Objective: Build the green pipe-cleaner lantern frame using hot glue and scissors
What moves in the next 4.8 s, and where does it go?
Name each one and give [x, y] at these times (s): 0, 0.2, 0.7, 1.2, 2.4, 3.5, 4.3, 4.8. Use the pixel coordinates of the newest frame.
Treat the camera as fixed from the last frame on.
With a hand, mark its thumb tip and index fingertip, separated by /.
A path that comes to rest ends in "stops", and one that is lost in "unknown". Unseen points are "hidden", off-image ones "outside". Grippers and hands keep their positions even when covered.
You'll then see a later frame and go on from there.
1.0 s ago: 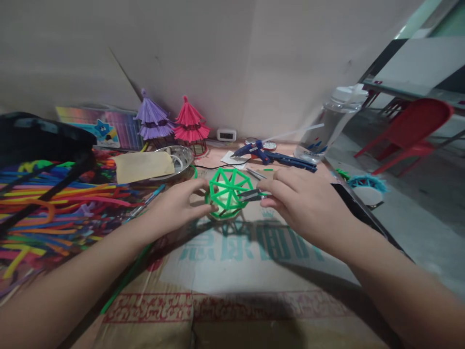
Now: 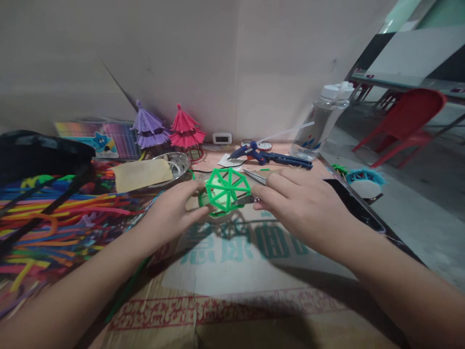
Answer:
green pipe-cleaner lantern frame: [227, 191] [225, 190] [219, 183] [216, 179] [219, 185] [213, 178] stops
small metal snips: [247, 199] [249, 197] [255, 188] [252, 188] stops
long green pipe cleaner: [138, 274] [137, 274] [141, 259] [137, 262] [134, 269] [127, 273] [125, 278] [127, 274]
left hand: [210, 206]/[210, 190] [209, 203]/[209, 191] [204, 198]/[203, 188] [195, 194]/[195, 184] [205, 198]/[203, 190] [192, 192]/[193, 179] stops
right hand: [257, 200]/[254, 192] [260, 200]/[258, 190] [267, 191]/[255, 174] [263, 192]/[262, 185] [258, 191]/[251, 184] [252, 199]/[250, 188] [256, 196]/[252, 192] [257, 194]/[253, 193]

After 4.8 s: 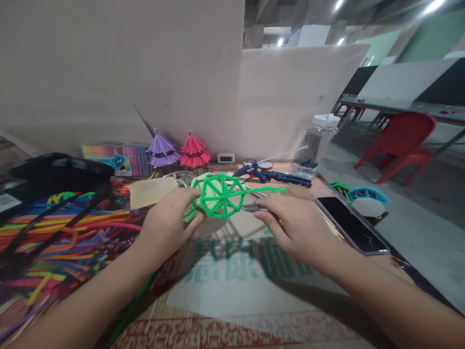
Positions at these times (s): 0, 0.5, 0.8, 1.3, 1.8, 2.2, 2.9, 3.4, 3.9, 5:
green pipe-cleaner lantern frame: [220, 196] [222, 198] [221, 196] [218, 195] [220, 197] [225, 199] [227, 199] [226, 210] [232, 209] [238, 209]
small metal snips: [251, 207] [248, 209] [250, 208] [252, 210] [251, 209] [250, 210] [251, 209] [269, 208] [267, 218] [272, 227]
long green pipe cleaner: [150, 279] [151, 280] [155, 274] [153, 276] [151, 280] [147, 288] [146, 290] [143, 290] [136, 302] [151, 277]
left hand: [202, 210]/[202, 197] [205, 212]/[205, 198] [205, 209]/[203, 199] [198, 207]/[199, 197] [201, 209]/[201, 197] [208, 215]/[205, 202] [209, 216]/[207, 203] [218, 215]/[215, 206] [209, 210]/[210, 211] [216, 225]/[216, 222]
right hand: [258, 212]/[255, 211] [255, 212]/[251, 209] [257, 210]/[254, 209] [258, 215]/[255, 211] [257, 215]/[254, 209] [255, 218]/[253, 207] [256, 217]/[251, 205] [253, 212]/[253, 215] [248, 216]/[247, 228] [266, 217]/[254, 223]

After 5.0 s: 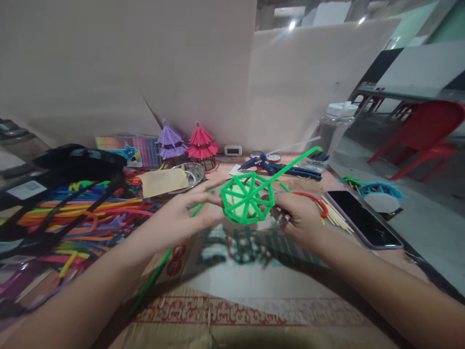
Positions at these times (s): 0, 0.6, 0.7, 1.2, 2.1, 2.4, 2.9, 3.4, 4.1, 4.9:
green pipe-cleaner lantern frame: [247, 199] [245, 204] [243, 205] [239, 212] [257, 204] [250, 202] [250, 203] [242, 210] [238, 217] [228, 214]
small metal snips: [281, 217] [277, 219] [276, 220] [271, 226] [296, 209] [284, 215] [285, 217] [271, 224] [265, 231] [263, 233]
long green pipe cleaner: [167, 257] [159, 269] [156, 273] [158, 271] [159, 268] [167, 253] stops
left hand: [226, 213]/[226, 211] [213, 207]/[227, 211] [215, 212]/[228, 213] [222, 222]/[224, 224] [213, 200]/[218, 202] [234, 214]/[222, 236] [235, 211]/[226, 222] [226, 216]/[235, 202] [226, 215]/[231, 219] [227, 228]/[227, 185]
right hand: [275, 207]/[263, 213] [276, 202]/[263, 207] [273, 204]/[262, 210] [270, 208]/[260, 215] [280, 199]/[270, 204] [277, 206]/[263, 209] [277, 206]/[265, 209] [271, 207]/[260, 209] [264, 215]/[252, 215] [273, 233]/[269, 235]

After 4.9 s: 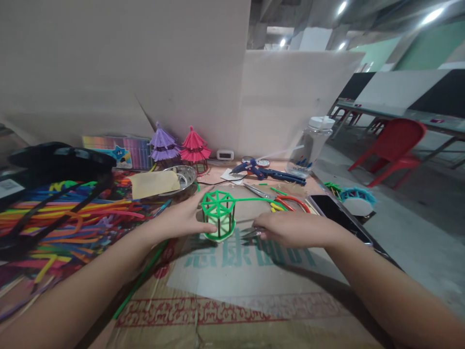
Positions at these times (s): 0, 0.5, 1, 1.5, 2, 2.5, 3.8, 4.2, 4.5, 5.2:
green pipe-cleaner lantern frame: [219, 215] [166, 166] [153, 161] [208, 197] [201, 192] [221, 214] [216, 207] [215, 205] [219, 208] [222, 213]
scissors with red and yellow handles: [276, 202] [276, 202] [276, 202] [277, 203] [275, 207] [267, 220] [274, 199] [273, 202] [270, 209] [271, 213]
small metal snips: [251, 234] [211, 189] hidden hidden hidden hidden hidden hidden hidden hidden
left hand: [216, 229]/[218, 188] [165, 161]/[164, 149] [149, 151]/[151, 142] [206, 189]/[206, 183] [197, 184]/[200, 179] [216, 208]/[213, 185] [213, 212]/[213, 181] [212, 215]/[212, 182] [216, 213]/[215, 182] [220, 216]/[217, 191]
right hand: [260, 233]/[257, 235] [214, 195]/[207, 186] [208, 190]/[204, 177] [280, 211]/[274, 200] [267, 214]/[264, 204] [253, 229]/[257, 209] [264, 208]/[265, 200] [265, 211]/[267, 194] [259, 229]/[265, 206] [255, 235]/[262, 208]

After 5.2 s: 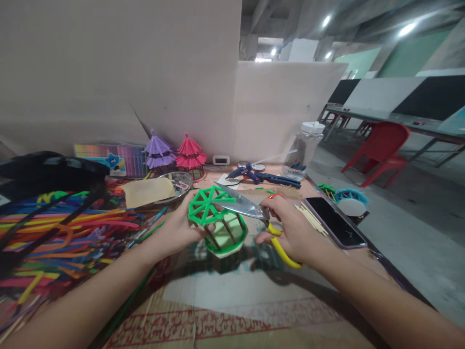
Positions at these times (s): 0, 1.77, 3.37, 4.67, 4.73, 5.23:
green pipe-cleaner lantern frame: [218, 219] [222, 225] [223, 230] [221, 223] [222, 226] [223, 237]
scissors with red and yellow handles: [265, 219] [266, 219] hidden [278, 213] [283, 218] [288, 224]
left hand: [217, 223]/[213, 197] [219, 222]/[217, 194] [220, 228]/[219, 198] [222, 246]/[218, 210] [223, 248]/[218, 210] [210, 253]/[212, 219]

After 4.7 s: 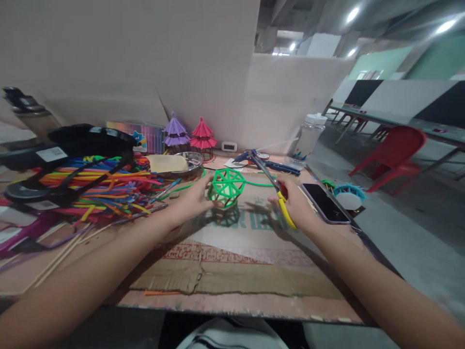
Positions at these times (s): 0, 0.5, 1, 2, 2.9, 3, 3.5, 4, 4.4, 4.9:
green pipe-cleaner lantern frame: [227, 188] [227, 195] [224, 194] [224, 196] [231, 203] [233, 205] [235, 208] [234, 206] [226, 186] [227, 188]
scissors with red and yellow handles: [278, 190] [282, 196] [280, 196] [278, 197] [272, 201] [271, 201] [269, 202] [269, 203] [270, 174] [267, 184]
left hand: [226, 204]/[225, 177] [215, 206]/[220, 180] [214, 206]/[218, 180] [219, 211]/[220, 188] [228, 213]/[229, 189] [228, 214]/[229, 194] [228, 216]/[227, 195] [229, 214]/[229, 194] [226, 194]/[220, 180] [221, 190]/[220, 183]
right hand: [268, 195]/[271, 181] [272, 202]/[277, 193] [271, 201]/[275, 191] [269, 201]/[275, 195] [266, 210]/[269, 198] [267, 210]/[270, 197] [265, 212]/[270, 197] [265, 214]/[267, 201] [261, 180]/[268, 170] [258, 189]/[263, 180]

